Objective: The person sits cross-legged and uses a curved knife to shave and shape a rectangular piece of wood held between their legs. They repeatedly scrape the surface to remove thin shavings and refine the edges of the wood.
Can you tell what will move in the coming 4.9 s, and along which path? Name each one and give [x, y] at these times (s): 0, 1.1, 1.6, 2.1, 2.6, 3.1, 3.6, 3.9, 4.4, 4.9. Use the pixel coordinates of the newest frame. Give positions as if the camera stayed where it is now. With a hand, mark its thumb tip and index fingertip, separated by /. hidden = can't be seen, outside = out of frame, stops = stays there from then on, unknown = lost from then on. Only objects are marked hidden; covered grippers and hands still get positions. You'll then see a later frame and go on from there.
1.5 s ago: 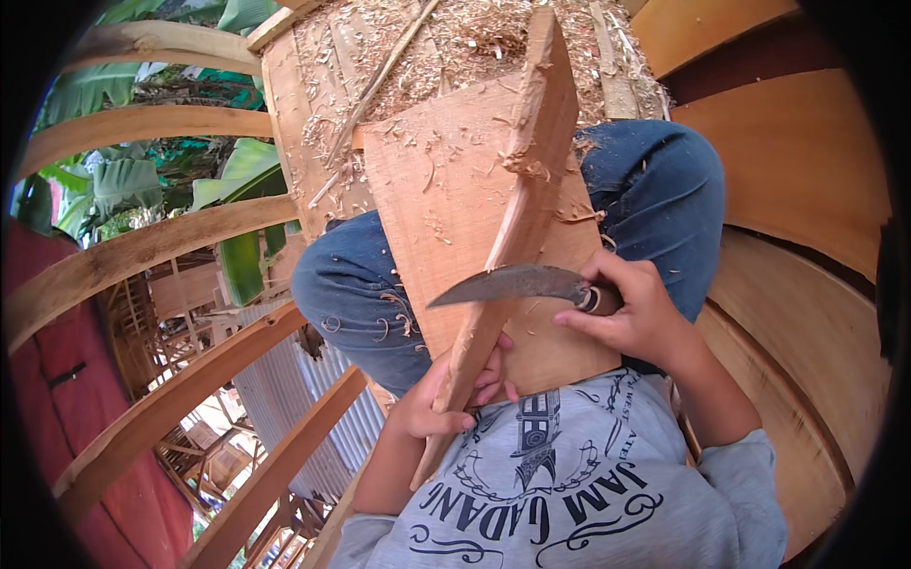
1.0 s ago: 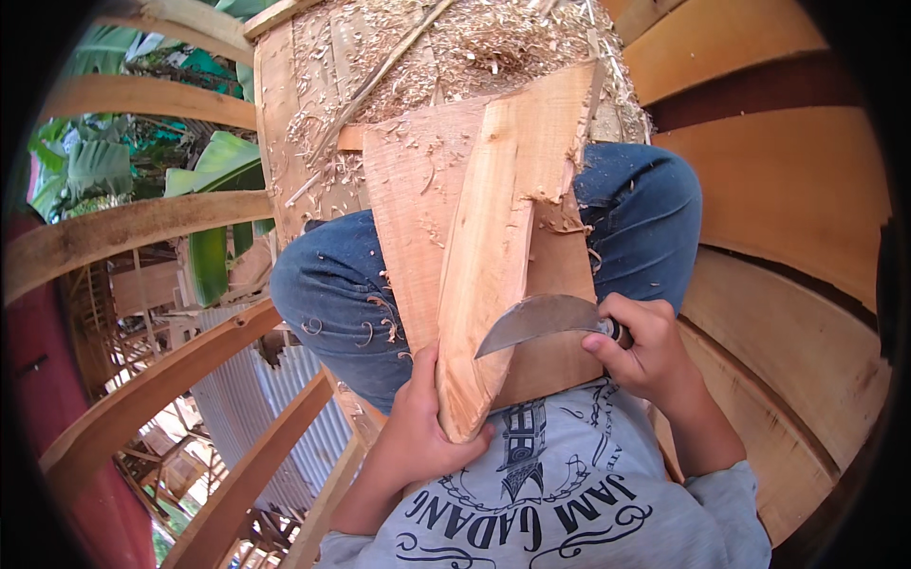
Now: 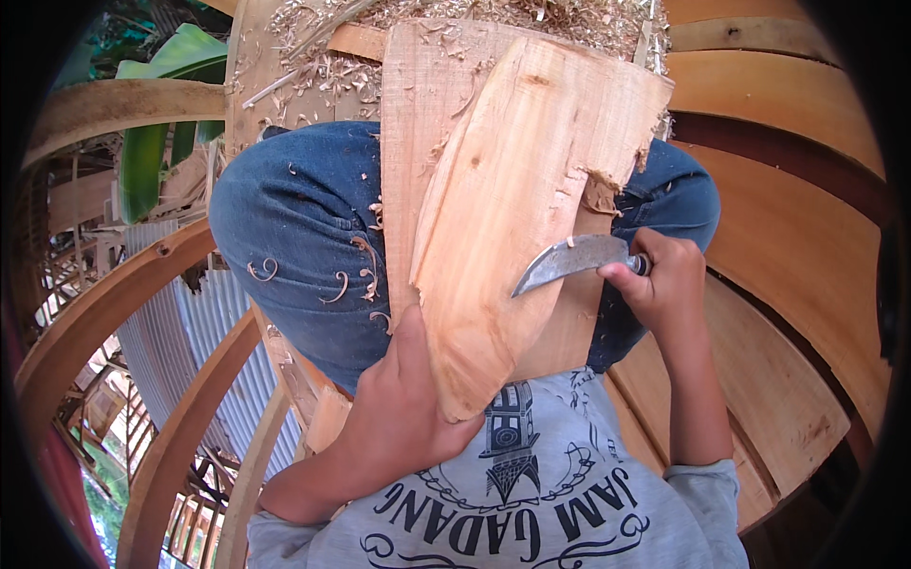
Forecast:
curved knife with dark handle: [581, 255] [628, 243] [609, 267] [614, 257] [545, 334] [612, 246] [548, 330] [555, 319] [574, 282] [610, 217]
carved wooden plank with tapered end: [512, 213] [539, 225] [542, 222] [542, 226] [540, 223] [545, 222] [533, 219] [531, 215] [540, 221] [542, 221]
left hand: [468, 405]/[416, 303] [461, 428]/[432, 304] [470, 434]/[438, 320] [466, 440]/[431, 318] [464, 437]/[434, 318] [464, 433]/[432, 316] [465, 429]/[441, 318] [453, 430]/[436, 316] [469, 426]/[444, 314] [474, 417]/[443, 310]
right hand: [589, 274]/[643, 266] [661, 353]/[639, 346] [617, 359]/[625, 361] [635, 348]/[634, 370] [598, 412]/[593, 412] [611, 338]/[622, 331] [593, 405]/[594, 395] [596, 354]/[616, 332] [595, 302]/[644, 302] [624, 230]/[679, 236]

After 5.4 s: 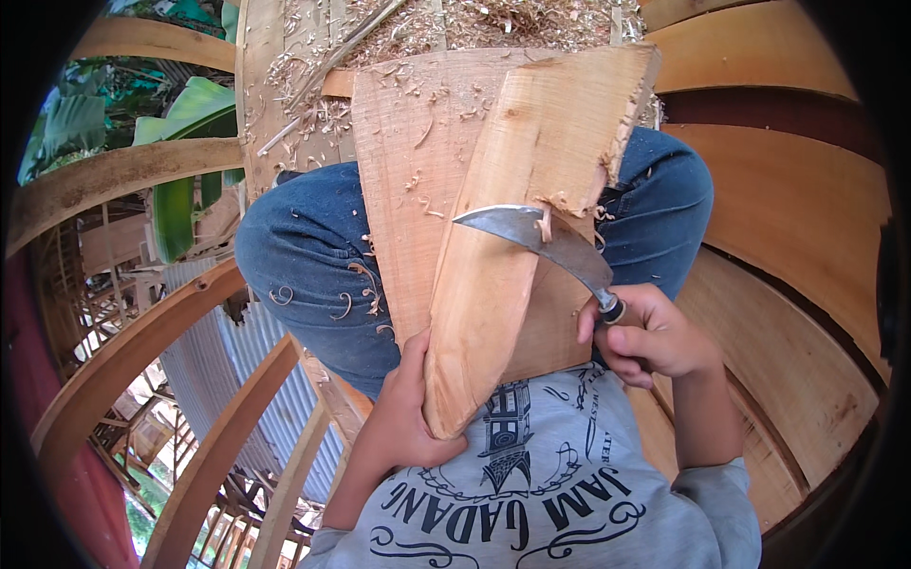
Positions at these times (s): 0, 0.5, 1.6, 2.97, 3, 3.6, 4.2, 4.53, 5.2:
curved knife with dark handle: [564, 249] [523, 328] [578, 238] [543, 289] [540, 296] [540, 264] [556, 186] [554, 212] [502, 317]
carved wooden plank with tapered end: [518, 213] [515, 223] [520, 225] [493, 213] [493, 213] [496, 220] [492, 244] [494, 231] [499, 228]
right hand: [602, 341]/[592, 340] [577, 396]/[580, 395] [607, 321]/[614, 342] [574, 333]/[595, 316] [572, 336]/[593, 319] [540, 281]/[602, 268] [545, 213]/[608, 196] [552, 233]/[601, 214] [560, 309]/[575, 286]

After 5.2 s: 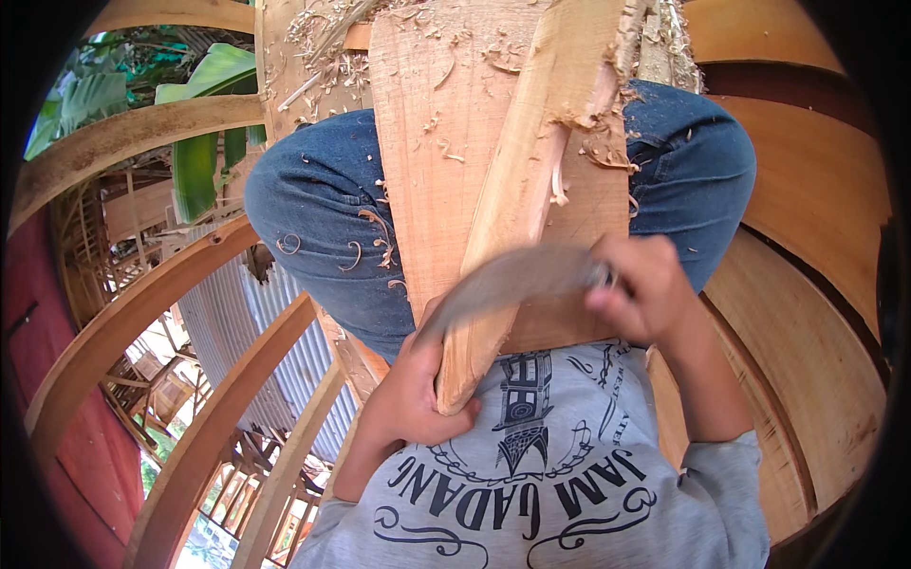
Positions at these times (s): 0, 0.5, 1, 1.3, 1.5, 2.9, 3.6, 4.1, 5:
curved knife with dark handle: [524, 273] [508, 290] [549, 178] [551, 176] [553, 189] [487, 277] [513, 211] [537, 182] [547, 176]
carved wooden plank with tapered end: [524, 179] [515, 174] [517, 171] [517, 157] [523, 165] [523, 157] [515, 158] [524, 159] [539, 159]
left hand: [473, 404]/[464, 288] [469, 401]/[465, 291] [471, 395]/[471, 289] [464, 393]/[467, 288] [463, 391]/[472, 290] [463, 394]/[472, 295] [446, 397]/[474, 295] [456, 395]/[474, 295] [463, 392]/[480, 292]
right hand: [586, 268]/[603, 245] [560, 300]/[597, 270] [582, 226]/[612, 214] [587, 223]/[619, 224] [614, 270]/[606, 278] [568, 310]/[581, 328] [559, 294]/[569, 306] [584, 256]/[594, 290] [588, 253]/[597, 274]

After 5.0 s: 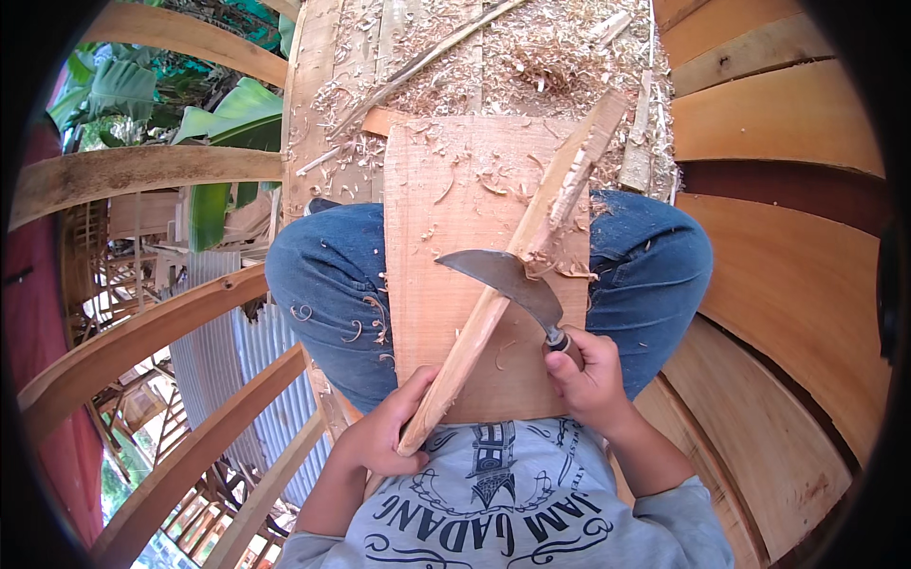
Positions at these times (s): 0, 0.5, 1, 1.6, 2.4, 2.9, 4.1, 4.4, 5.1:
curved knife with dark handle: [521, 284] [517, 293] [525, 274] [470, 331] [471, 364] [478, 349] [527, 299] [538, 295] [481, 395]
carved wooden plank with tapered end: [518, 265] [515, 261] [518, 261] [487, 250] [504, 275] [506, 282] [492, 273] [498, 275] [504, 277]
left hand: [432, 456]/[455, 374] [430, 458]/[454, 378] [428, 453]/[453, 372] [390, 462]/[444, 386] [377, 492]/[437, 420] [388, 487]/[442, 414] [373, 474]/[440, 406] [379, 473]/[445, 405] [380, 473]/[448, 408]
right hand: [545, 354]/[557, 368] [548, 360]/[555, 381] [539, 337]/[559, 346] [514, 376]/[535, 359] [523, 432]/[520, 437] [495, 394]/[521, 383] [546, 331]/[565, 324] [543, 335]/[562, 336] [543, 355]/[567, 357]

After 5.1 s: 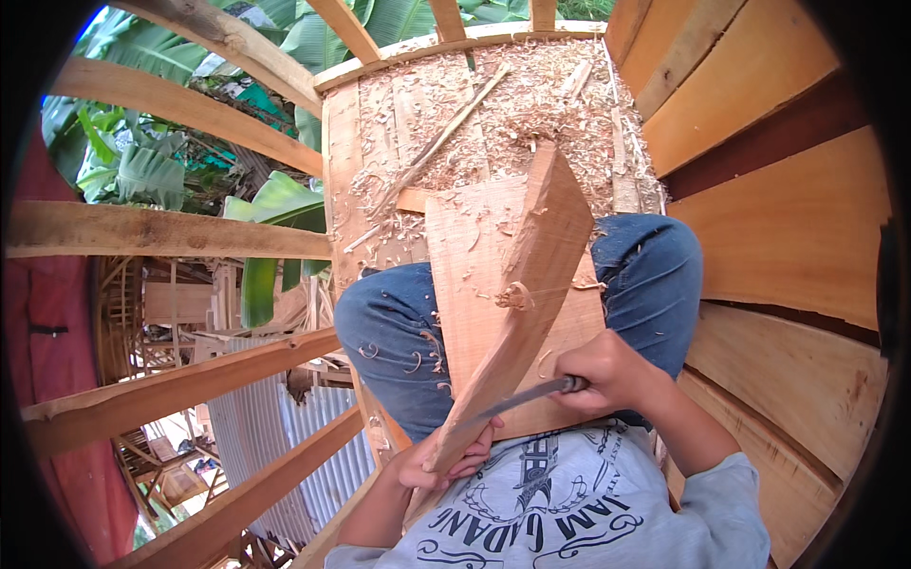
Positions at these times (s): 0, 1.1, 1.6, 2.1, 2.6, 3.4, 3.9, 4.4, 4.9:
curved knife with dark handle: [524, 397] [651, 273] [542, 386] [600, 363] [573, 362] [525, 309] [500, 362] [522, 301] [547, 321]
carved wooden plank with tapered end: [527, 302] [558, 312] [554, 307] [559, 306] [523, 288] [513, 294] [489, 294] [501, 294] [542, 308]
left hand: [442, 484]/[498, 424] [461, 492]/[515, 427] [461, 491]/[513, 423] [497, 486]/[512, 410] [477, 481]/[500, 401] [477, 485]/[497, 404] [478, 488]/[487, 405] [478, 491]/[488, 404] [497, 493]/[495, 410]
right hand: [568, 351]/[590, 352] [618, 300]/[627, 304] [563, 370]/[571, 364] [580, 374]/[585, 358] [566, 381]/[580, 369] [531, 325]/[561, 325] [509, 372]/[546, 360] [528, 319]/[567, 315] [550, 336]/[572, 326]

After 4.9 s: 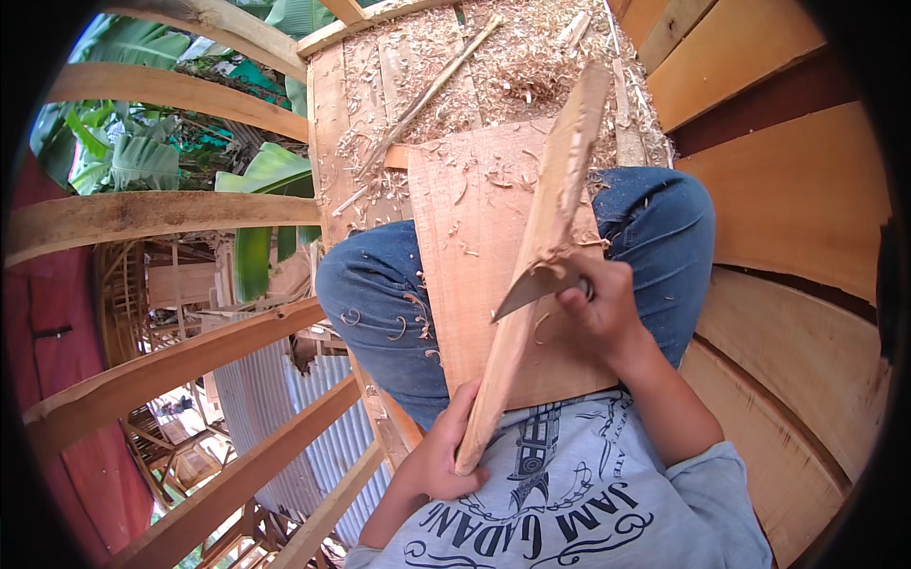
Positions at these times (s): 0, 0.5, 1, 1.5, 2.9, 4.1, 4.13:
curved knife with dark handle: [544, 282] [558, 326] [569, 277] [526, 343] [556, 321] [537, 272] [537, 269]
carved wooden plank with tapered end: [539, 267] [567, 280] [547, 260] [545, 269] [496, 255] [488, 275] [488, 274]
left hand: [491, 472]/[490, 380] [480, 486]/[503, 394] [445, 481]/[499, 401] [439, 482]/[494, 410] [482, 430]/[439, 349] [489, 433]/[433, 364] [490, 433]/[434, 365]
right hand: [546, 298]/[573, 287] [556, 335]/[568, 308] [561, 300]/[588, 303] [537, 361]/[535, 342] [566, 343]/[599, 331] [536, 287]/[601, 261] [537, 284]/[601, 258]

